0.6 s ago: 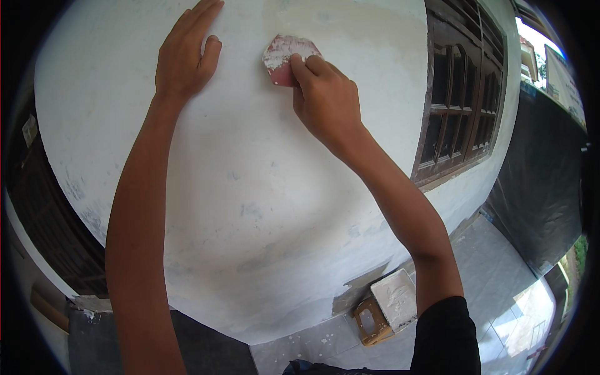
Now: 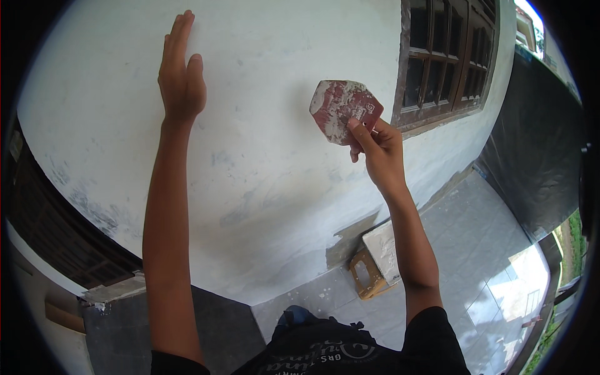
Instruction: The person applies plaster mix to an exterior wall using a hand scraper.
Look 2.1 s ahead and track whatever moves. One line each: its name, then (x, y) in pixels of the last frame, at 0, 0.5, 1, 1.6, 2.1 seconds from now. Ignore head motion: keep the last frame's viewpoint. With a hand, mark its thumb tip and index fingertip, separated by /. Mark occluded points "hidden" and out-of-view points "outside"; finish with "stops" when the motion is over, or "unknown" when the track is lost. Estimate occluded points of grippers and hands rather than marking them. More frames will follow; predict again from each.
red plaster-stained hand scraper: (345, 112) (371, 173) (398, 223) (401, 256) (374, 268)
left hand: (193, 55)/(193, 15) (309, 177)/(311, 138) (363, 213)/(373, 191) (381, 233)/(387, 221) (360, 252)/(365, 245)
right hand: (349, 119)/(343, 130) (375, 181)/(369, 187) (396, 228)/(393, 228) (400, 259)/(396, 262) (373, 273)/(373, 270)

